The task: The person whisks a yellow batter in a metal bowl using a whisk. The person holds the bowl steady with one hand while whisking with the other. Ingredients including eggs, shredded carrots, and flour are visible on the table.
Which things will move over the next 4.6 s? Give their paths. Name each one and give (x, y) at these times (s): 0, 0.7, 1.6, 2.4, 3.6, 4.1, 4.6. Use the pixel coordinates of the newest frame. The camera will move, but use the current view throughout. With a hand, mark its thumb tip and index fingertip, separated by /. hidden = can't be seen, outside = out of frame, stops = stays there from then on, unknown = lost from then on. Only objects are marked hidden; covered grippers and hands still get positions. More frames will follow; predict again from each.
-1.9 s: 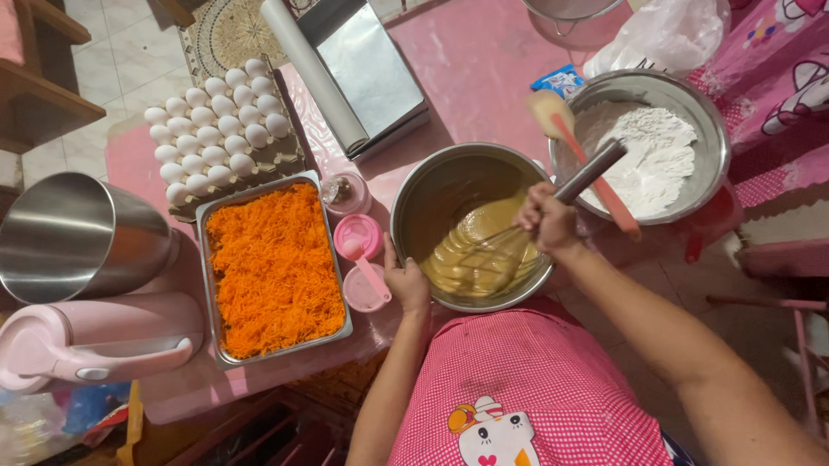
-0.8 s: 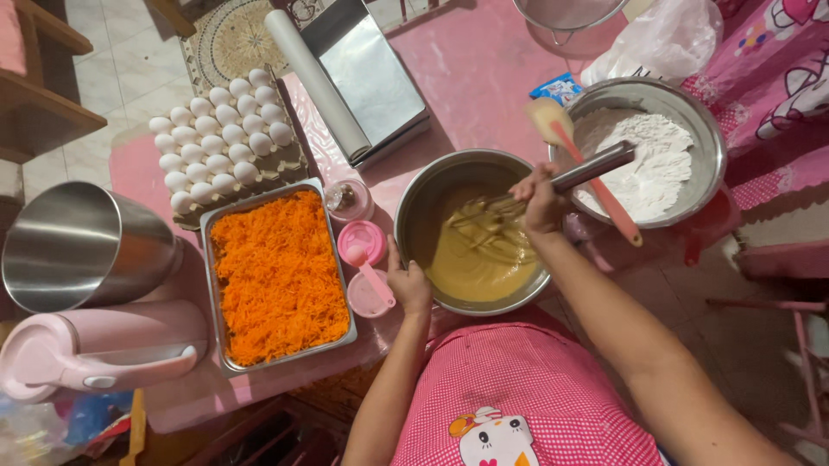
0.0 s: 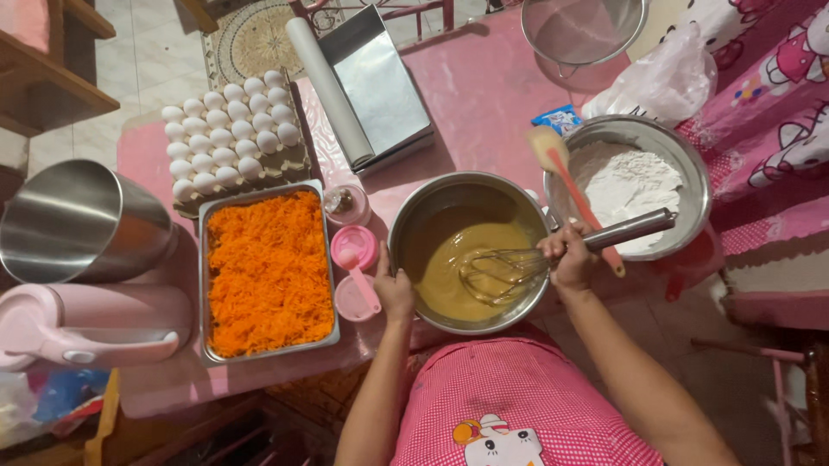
metal balloon whisk: (565, 249) (569, 247) (571, 246) (572, 243) (570, 207) (554, 223) (501, 216)
left hand: (401, 271)/(380, 239) (402, 271)/(381, 238) (404, 272)/(384, 238) (405, 270)/(384, 236) (402, 272)/(376, 233) (402, 266)/(382, 230) (395, 254)/(378, 230)
right hand: (567, 223)/(569, 236) (570, 219)/(569, 233) (571, 218)/(572, 232) (574, 213)/(573, 228) (581, 177)/(571, 193) (544, 205)/(551, 216) (490, 194)/(494, 209)

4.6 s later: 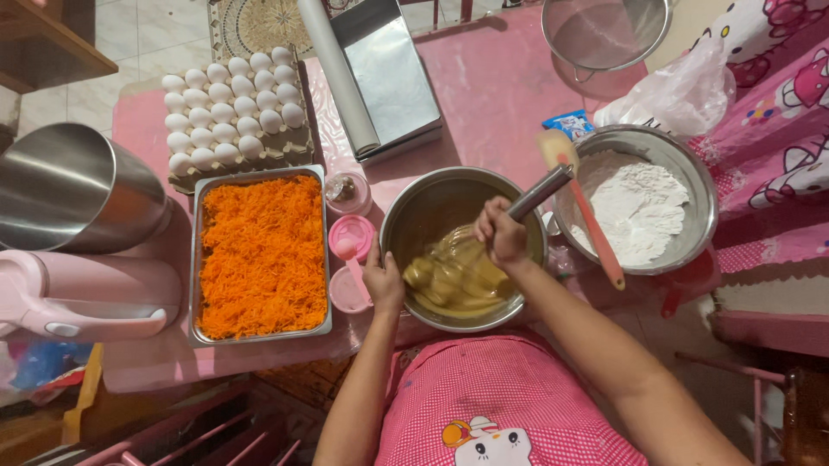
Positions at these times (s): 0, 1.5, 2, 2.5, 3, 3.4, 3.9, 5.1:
metal balloon whisk: (497, 225) (569, 203) (534, 230) (501, 214) (565, 251) (565, 223) (524, 237) (591, 215)
right hand: (488, 202)/(491, 218) (582, 175)/(568, 196) (519, 211)/(524, 221) (500, 185)/(498, 202) (565, 226)/(567, 238) (580, 194)/(570, 208) (515, 217)/(519, 230) (597, 186)/(597, 201)

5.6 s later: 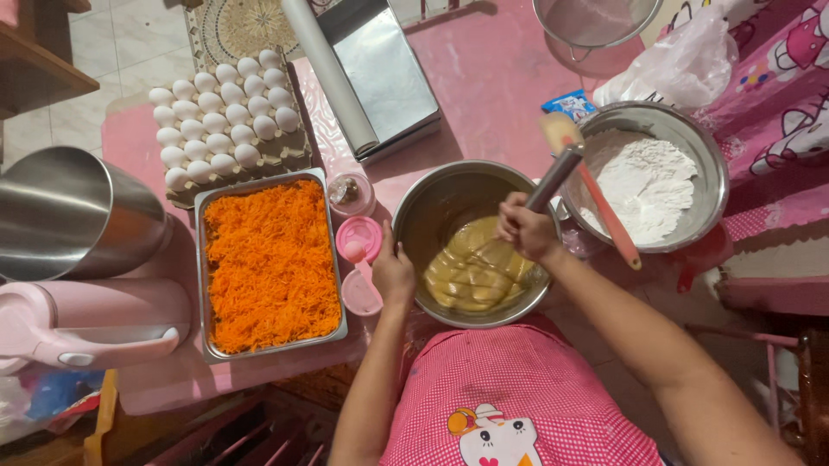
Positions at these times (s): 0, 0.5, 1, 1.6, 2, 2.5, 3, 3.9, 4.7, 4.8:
metal balloon whisk: (521, 220) (525, 178) (564, 221) (615, 203) (613, 205) (562, 217) (517, 199) (563, 213) (574, 227) (572, 226)
right hand: (500, 204)/(511, 217) (521, 150)/(521, 166) (559, 190)/(562, 199) (619, 168)/(621, 188) (620, 169)/(621, 187) (560, 188)/(558, 204) (519, 173)/(514, 186) (553, 186)/(554, 198) (570, 200)/(571, 215) (570, 200)/(571, 214)

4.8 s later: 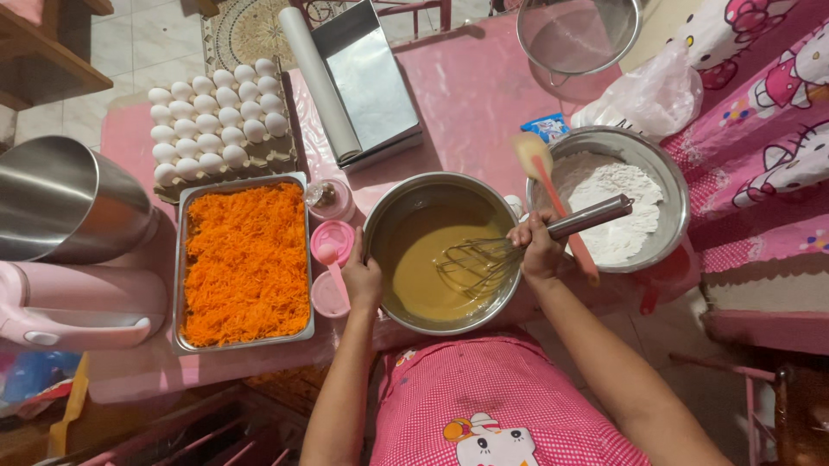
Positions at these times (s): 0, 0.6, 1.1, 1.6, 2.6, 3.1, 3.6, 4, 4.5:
metal balloon whisk: (535, 237) (535, 238) (535, 237) (536, 237) (531, 200) (531, 216) (569, 207) (536, 227) (539, 228)
left hand: (368, 259)/(357, 225) (368, 257)/(359, 224) (368, 258)/(358, 224) (369, 258)/(360, 225) (366, 251)/(355, 216) (374, 248)/(362, 217) (375, 248)/(363, 218) (379, 248)/(364, 217) (397, 258)/(368, 224)
right hand: (533, 211)/(534, 225) (536, 211)/(535, 225) (536, 210)/(535, 224) (538, 208)/(536, 222) (533, 167)/(531, 178) (523, 188)/(525, 196) (575, 172)/(575, 186) (532, 202)/(537, 212) (537, 203)/(539, 214)

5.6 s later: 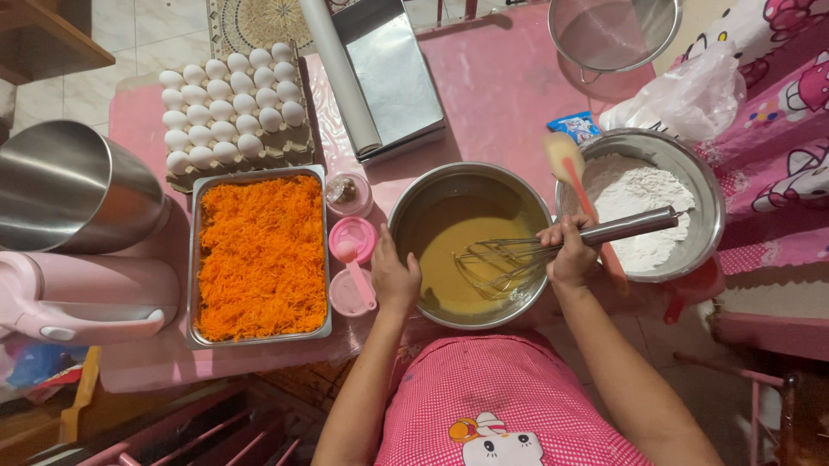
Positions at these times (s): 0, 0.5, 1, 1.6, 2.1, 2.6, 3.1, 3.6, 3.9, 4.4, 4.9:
metal balloon whisk: (566, 241) (565, 241) (565, 239) (575, 207) (535, 228) (517, 222) (608, 207) (506, 230) (567, 221) (528, 244) (592, 203)
left hand: (411, 259)/(381, 224) (402, 258)/(378, 229) (398, 252)/(377, 219) (394, 251)/(386, 228) (395, 250)/(388, 228) (394, 249)/(390, 231) (396, 254)/(390, 233) stops
right hand: (568, 214)/(571, 224) (566, 213)/(570, 222) (565, 213)/(569, 221) (599, 178)/(578, 197) (524, 204)/(528, 214) (515, 193)/(512, 211) (602, 178)/(610, 189) (495, 207)/(499, 217) (556, 200)/(557, 207) (526, 219)/(526, 231) (610, 173)/(597, 195)

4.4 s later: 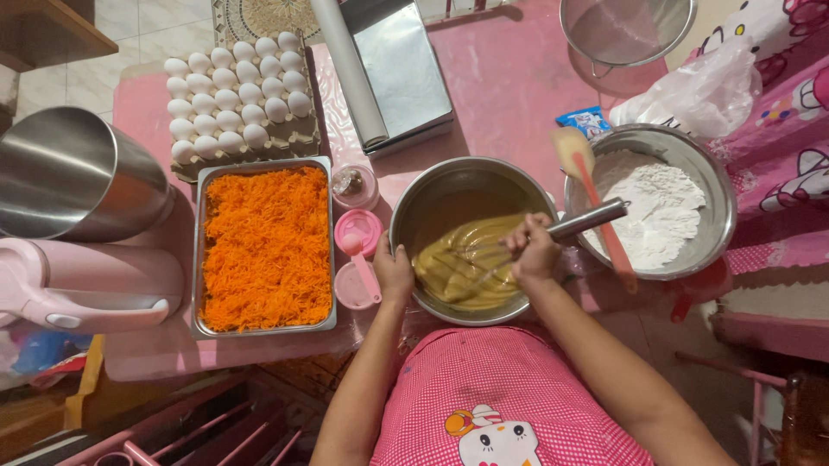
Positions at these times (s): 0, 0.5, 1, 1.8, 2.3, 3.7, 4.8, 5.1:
metal balloon whisk: (531, 239) (596, 199) (561, 234) (585, 230) (641, 218) (548, 240) (568, 244) (568, 244)
left hand: (400, 246)/(395, 227) (402, 246)/(396, 226) (401, 248)/(388, 218) stops
right hand: (529, 214)/(529, 226) (614, 169)/(601, 191) (546, 211)/(550, 222) (579, 201)/(583, 207) (646, 186)/(653, 202) (543, 217)/(543, 231) (567, 220)/(571, 232) (571, 218)/(571, 229)

